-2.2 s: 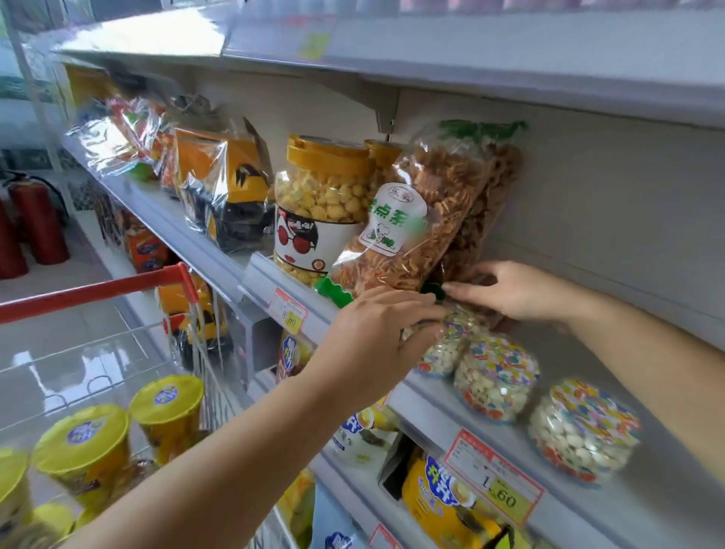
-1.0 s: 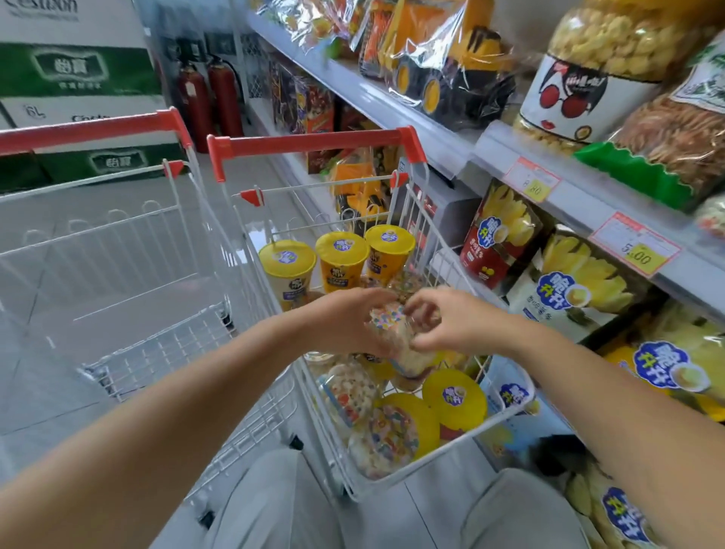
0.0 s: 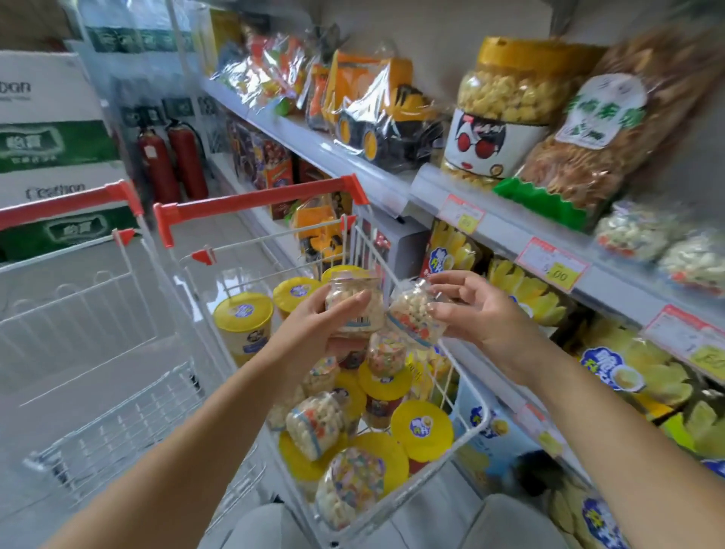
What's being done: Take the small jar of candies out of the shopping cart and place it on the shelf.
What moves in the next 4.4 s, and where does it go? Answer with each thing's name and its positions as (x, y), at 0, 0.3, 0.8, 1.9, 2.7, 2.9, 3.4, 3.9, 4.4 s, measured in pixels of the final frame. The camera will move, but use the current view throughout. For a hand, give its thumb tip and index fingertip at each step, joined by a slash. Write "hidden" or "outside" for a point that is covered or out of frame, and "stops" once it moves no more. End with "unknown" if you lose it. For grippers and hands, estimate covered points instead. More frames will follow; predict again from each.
small jar of white candies: (356, 301) (470, 240) (632, 193) (669, 218) (670, 208) stops
small jar of white candies: (415, 314) (620, 223) outside outside outside stops
small jar of white candies: (316, 424) (316, 424) (316, 424) (316, 424) (316, 424) (316, 424) (316, 424) (329, 338) (315, 323)
small jar of white candies: (349, 487) (349, 487) (349, 487) (349, 487) (349, 487) (349, 487) (349, 487) (349, 487) (352, 471)
left hand: (377, 297)/(365, 284) (493, 220)/(489, 222) (718, 166)/(660, 181) outside (615, 194)/(664, 176) (544, 209)/(590, 194) (310, 358)/(323, 343) (343, 356)/(328, 337) (326, 332)/(304, 298)
right hand: (430, 307)/(433, 279) (649, 219)/(651, 178) outside outside outside outside (340, 402)/(330, 368) (313, 374)/(327, 309) (341, 458)/(350, 427)

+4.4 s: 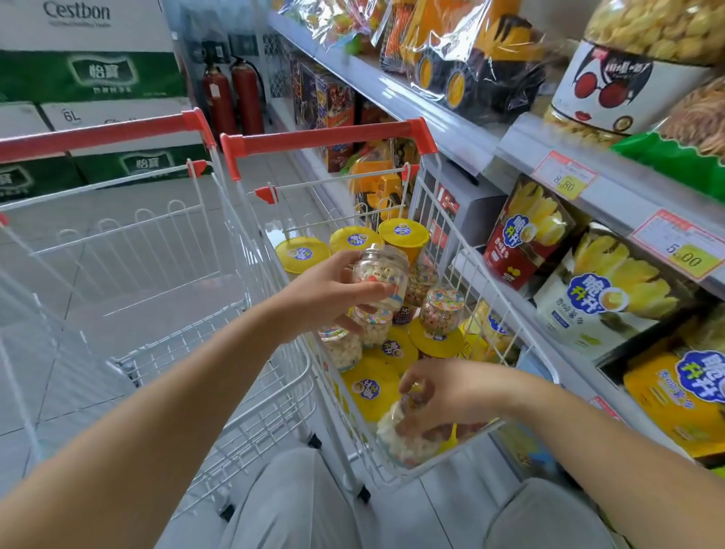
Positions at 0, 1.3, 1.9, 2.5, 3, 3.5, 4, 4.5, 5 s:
small jar of white candies: (381, 278) (356, 254) (488, 190) (655, 140) (689, 125) (698, 125) outside outside outside
small jar of white candies: (408, 432) (420, 346) (622, 313) outside outside outside outside outside outside
small jar of white candies: (370, 323) (391, 303) (618, 236) outside outside outside stops
left hand: (394, 288)/(368, 251) (371, 262)/(361, 248) (500, 175)/(545, 205) (709, 101)/outside outside outside outside outside outside
right hand: (395, 417)/(403, 389) (390, 296)/(392, 265) (600, 229)/(587, 175) outside outside outside outside outside outside

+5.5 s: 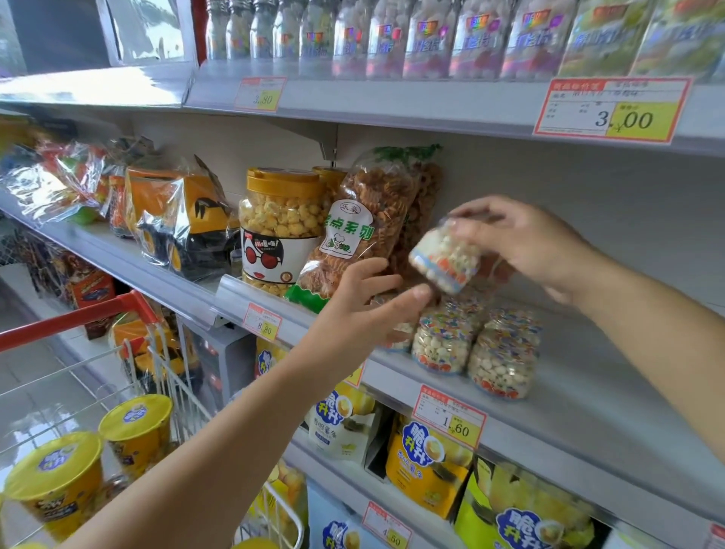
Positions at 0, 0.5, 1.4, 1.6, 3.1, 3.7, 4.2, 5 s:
small jar of white candies: (445, 257) (520, 311) hidden hidden hidden hidden hidden hidden
small jar of white candies: hidden hidden outside outside outside outside (101, 368) (275, 272)
small jar of white candies: hidden hidden outside outside (25, 516) (4, 544) (139, 428) (299, 334)
small jar of white candies: hidden hidden (71, 538) (71, 538) (71, 538) (95, 512) (247, 347) (470, 263)
left hand: (435, 293)/(394, 265) (388, 296)/(382, 272) outside outside outside/(16, 464) outside/(18, 470) (70, 360)/(150, 368) (267, 260)/(313, 289)
right hand: (446, 227)/(448, 222) (502, 292)/(516, 284) (116, 495)/(95, 481) outside outside/(50, 468) (76, 509)/(113, 468) (243, 339)/(279, 303) (451, 255)/(467, 247)

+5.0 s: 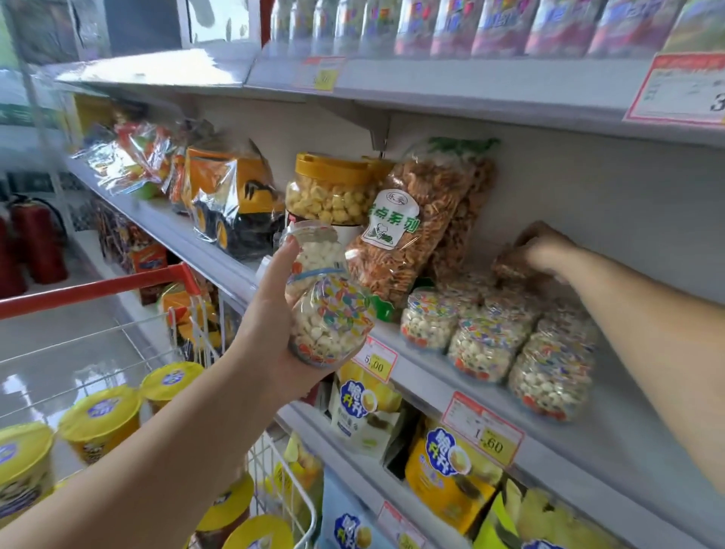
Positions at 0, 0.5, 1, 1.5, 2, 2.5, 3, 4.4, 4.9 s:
small jar of white candies: (314, 255) (343, 272) (346, 258) (365, 253) (385, 263) (445, 271) (582, 294) hidden hidden
small jar of white candies: (331, 320) (357, 330) (379, 319) (527, 232) (567, 298) (568, 304) (569, 309) hidden hidden
small jar of white candies: (515, 267) (498, 275) (505, 278) (511, 280) (518, 283) (518, 283) (518, 283) hidden hidden
small jar of multicolored candies: hidden hidden hidden hidden hidden hidden hidden (183, 468) (97, 471)
left hand: (307, 242)/(349, 276) (336, 253)/(373, 290) (343, 235)/(393, 269) (366, 235)/(379, 262) (392, 251)/(398, 269) (475, 285)/(454, 270) (400, 280)/(396, 263) (111, 487)/(118, 444) (137, 488)/(111, 445)
right hand: (494, 257)/(514, 250) (495, 250)/(495, 256) (383, 297)/(417, 272) (530, 236)/(556, 213) (534, 263)/(540, 273) (461, 252)/(444, 228) (574, 283)/(585, 274) (185, 483)/(182, 440) (180, 437)/(197, 422)

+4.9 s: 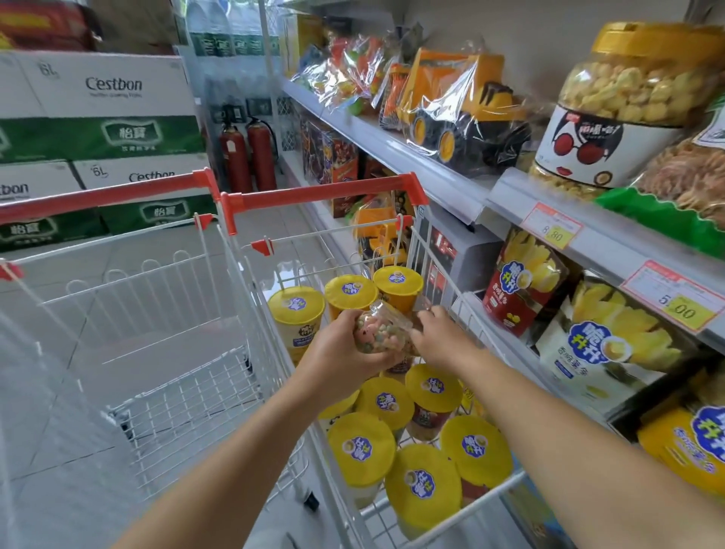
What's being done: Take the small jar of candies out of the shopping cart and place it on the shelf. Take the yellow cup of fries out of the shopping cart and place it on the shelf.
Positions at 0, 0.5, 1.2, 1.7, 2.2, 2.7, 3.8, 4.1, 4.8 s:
small jar of multicolored candies: (382, 331) (369, 316) outside outside outside outside stops
small jar of yellowish candies: (416, 330) (418, 334) outside outside outside outside stops
yellow cup of fries: (360, 456) (360, 456) (360, 456) (360, 456) (360, 456) (360, 456) (359, 342) (271, 316) (303, 312)
yellow cup of fries: (338, 405) (338, 405) (338, 405) (338, 405) (338, 405) (338, 405) (336, 396) (335, 393) (386, 340)
left hand: (404, 354)/(376, 315) (398, 336)/(370, 308) outside outside outside (556, 288)/(551, 245) (356, 372)/(367, 319) (262, 335)/(289, 310) (307, 312)/(333, 301)
right hand: (407, 326)/(415, 319) (416, 326)/(432, 313) outside outside outside outside/(706, 253) (370, 323)/(357, 274) (341, 397)/(336, 368) (391, 330)/(401, 290)

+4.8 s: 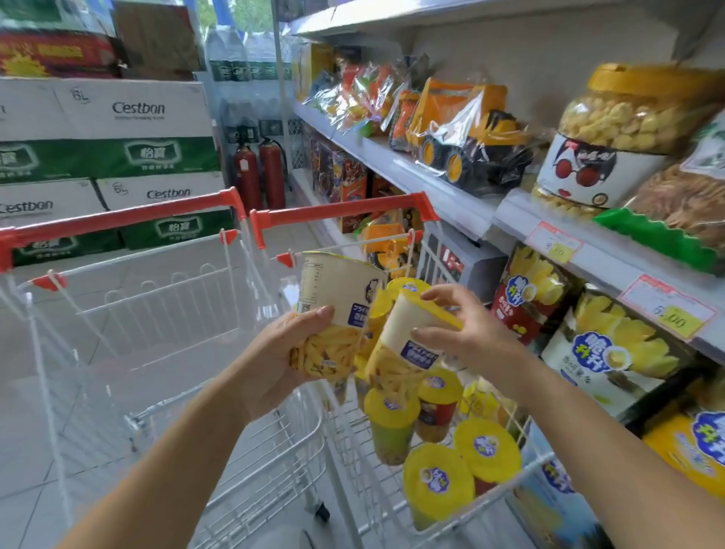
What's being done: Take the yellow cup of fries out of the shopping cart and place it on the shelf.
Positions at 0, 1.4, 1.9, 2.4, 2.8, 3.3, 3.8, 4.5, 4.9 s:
yellow cup of fries: (333, 317) outside outside outside hidden hidden outside hidden hidden
yellow cup of fries: (410, 343) outside outside hidden hidden hidden hidden hidden hidden
left hand: (347, 314)/(360, 307) outside outside outside unknown
right hand: (416, 334)/(423, 298) outside outside unknown

